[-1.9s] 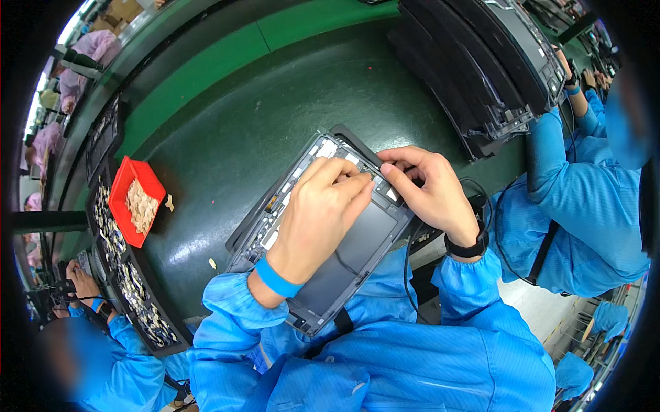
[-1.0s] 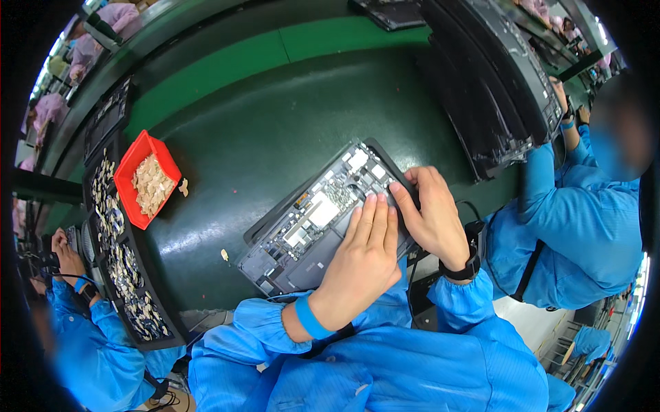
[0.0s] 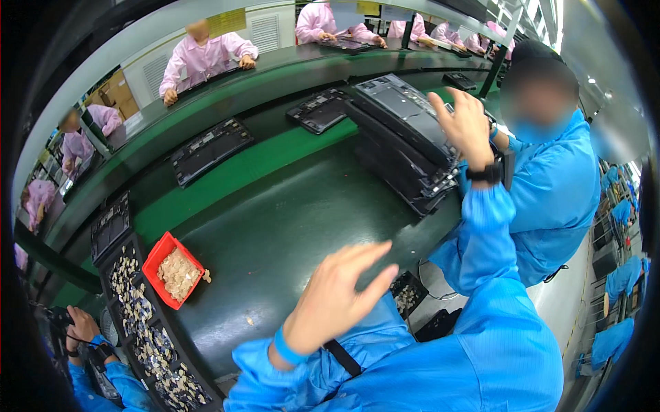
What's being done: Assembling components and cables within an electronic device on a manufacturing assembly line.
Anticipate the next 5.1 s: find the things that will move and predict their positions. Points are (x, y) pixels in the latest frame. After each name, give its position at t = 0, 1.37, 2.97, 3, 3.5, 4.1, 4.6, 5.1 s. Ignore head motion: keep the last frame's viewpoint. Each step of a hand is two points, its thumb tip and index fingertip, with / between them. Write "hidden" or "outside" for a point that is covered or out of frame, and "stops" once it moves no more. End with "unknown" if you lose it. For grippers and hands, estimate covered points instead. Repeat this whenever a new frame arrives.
open tablet chassis on foam pad: (404, 111) (380, 152) (290, 248) stops
small black flex cable: hidden hidden (222, 290) (221, 289) (226, 257) (231, 259) (236, 275) (226, 262)
left hand: (392, 274)/(387, 248) (181, 310)/(168, 304) (217, 297)/(209, 286) (220, 298)/(212, 286) (181, 272)/(152, 258) (207, 291)/(191, 279) (236, 285)/(227, 271) (185, 266)/(179, 264)
right hand: (435, 90)/(450, 92) (418, 142)/(405, 120) (233, 294)/(220, 289) (233, 294)/(220, 289) (232, 261)/(225, 262) (241, 271)/(236, 269) (246, 280)/(236, 275) (239, 270)/(233, 262)

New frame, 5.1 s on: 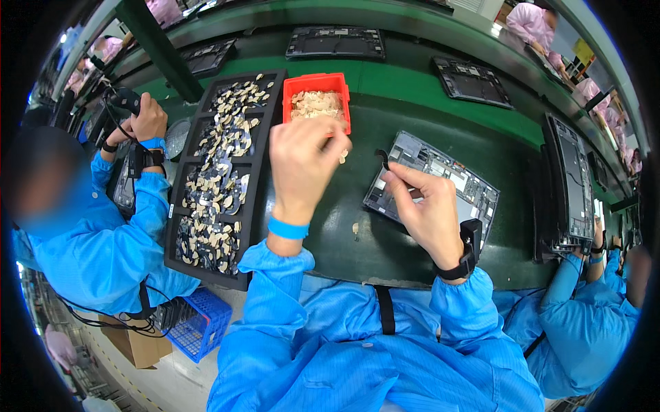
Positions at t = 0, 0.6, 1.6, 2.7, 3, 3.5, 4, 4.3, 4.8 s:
open tablet chassis on foam pad: (435, 192) (435, 192) (427, 249) (428, 244) (425, 250) (442, 251) (443, 252) (451, 250) (445, 251)
small black flex cable: (384, 160) (448, 197) (452, 232) (449, 232) (457, 237) (479, 236) hidden hidden hidden
left hand: (338, 131)/(334, 125) (446, 214)/(443, 206) (427, 251)/(441, 233) (428, 248)/(441, 230) (432, 251)/(441, 231) (470, 247)/(473, 234) (462, 250)/(469, 242) (462, 252)/(470, 245) (465, 247)/(472, 240)
right hand: (392, 177)/(389, 164) (458, 197)/(451, 182) (459, 232)/(455, 236) (455, 232)/(452, 235) (470, 247)/(478, 229) (481, 243)/(486, 228) (483, 240)/(485, 232) unknown

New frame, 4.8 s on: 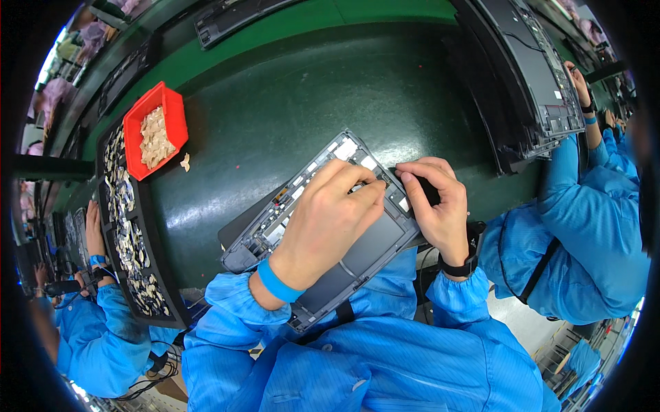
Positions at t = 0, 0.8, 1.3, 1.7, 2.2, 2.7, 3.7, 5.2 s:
open tablet chassis on foam pad: (325, 229) (319, 218) outside outside hidden hidden outside outside
open tablet chassis on foam pad: (239, 18) (239, 18) (239, 18) (239, 18) (242, 8) outside (313, 186) (313, 186)
small black flex cable: hidden hidden hidden hidden hidden hidden (93, 186) (206, 179)
left hand: (376, 199)/(381, 186) (379, 259)/(380, 208) (291, 249)/(272, 210) (315, 268)/(303, 230) (307, 254)/(297, 221) (274, 261)/(262, 234) (89, 192)/(92, 185) (205, 198)/(195, 179)
right hand: (407, 179)/(403, 167) (389, 179)/(391, 174) outside unknown

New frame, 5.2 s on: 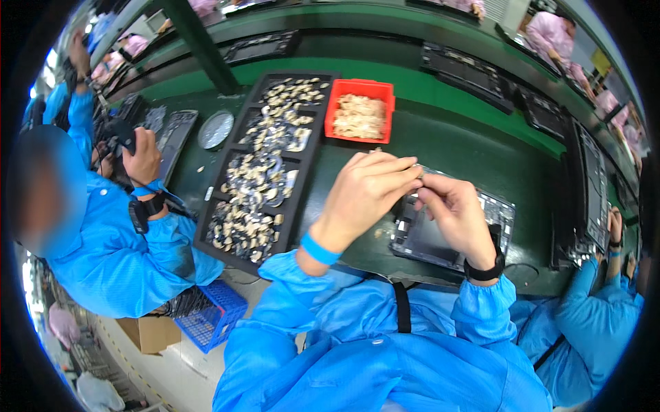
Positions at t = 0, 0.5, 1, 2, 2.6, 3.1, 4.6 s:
open tablet chassis on foam pad: (452, 225) (452, 225) (452, 225) (440, 255) (443, 252) (447, 248) (470, 247)
small black flex cable: (421, 177) (421, 161) (474, 201) (478, 238) (475, 240) (475, 240) hidden
left hand: (411, 188)/(415, 171) (363, 114)/(358, 105) (468, 212)/(461, 210) (451, 250)/(468, 236) (450, 251)/(465, 238) (456, 250)/(470, 236) (485, 258)/(490, 248)
right hand: (422, 191)/(410, 186) (429, 174)/(420, 167) (476, 191)/(468, 176) (484, 235)/(481, 237) (480, 235)/(479, 238) (479, 236)/(477, 238) (504, 245)/(502, 242)

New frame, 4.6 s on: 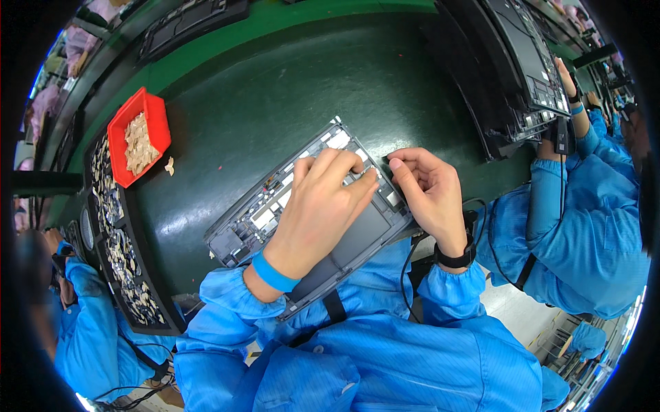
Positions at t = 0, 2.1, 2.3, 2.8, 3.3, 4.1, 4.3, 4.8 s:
open tablet chassis on foam pad: (309, 218) (79, 112) stops
open tablet chassis: hidden outside outside (312, 122) (262, 179) stops
small black flex cable: hidden hidden hidden hidden hidden (229, 195) (214, 191) (217, 157)
left hand: (368, 200)/(370, 181) (377, 378)/(387, 366) (337, 383)/(347, 377) (140, 239)/(135, 238) (142, 226)/(139, 216) (210, 233)/(214, 211) (187, 230)/(195, 214) (125, 170)/(129, 160)
right hand: (396, 164)/(393, 159) outside unknown

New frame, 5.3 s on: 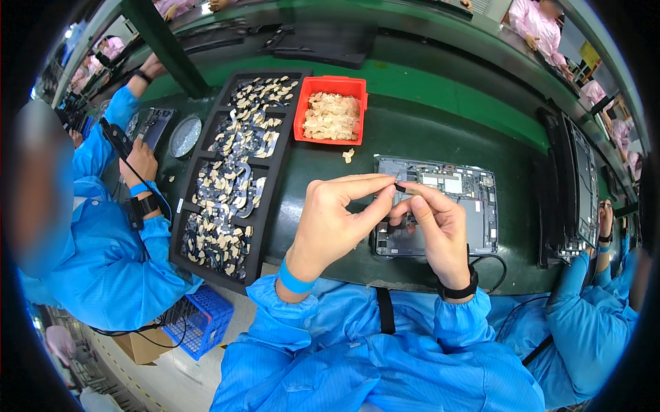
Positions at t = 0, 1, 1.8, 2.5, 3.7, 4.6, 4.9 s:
small black flex cable: (403, 190) (401, 175) (406, 221) (409, 258) (403, 247) (396, 242) (410, 175)
left hand: (390, 195)/(391, 176) (392, 181)/(390, 162) (347, 107)/(321, 77) (312, 346)/(305, 353) (394, 254)/(397, 234) (388, 245)/(386, 235) (336, 102)/(325, 110)
right hand: (413, 198)/(398, 183) (417, 186)/(400, 172) (447, 178)/(441, 159) (428, 269)/(418, 261) (400, 260)/(393, 247) (398, 250)/(387, 241) (415, 197)/(413, 183)

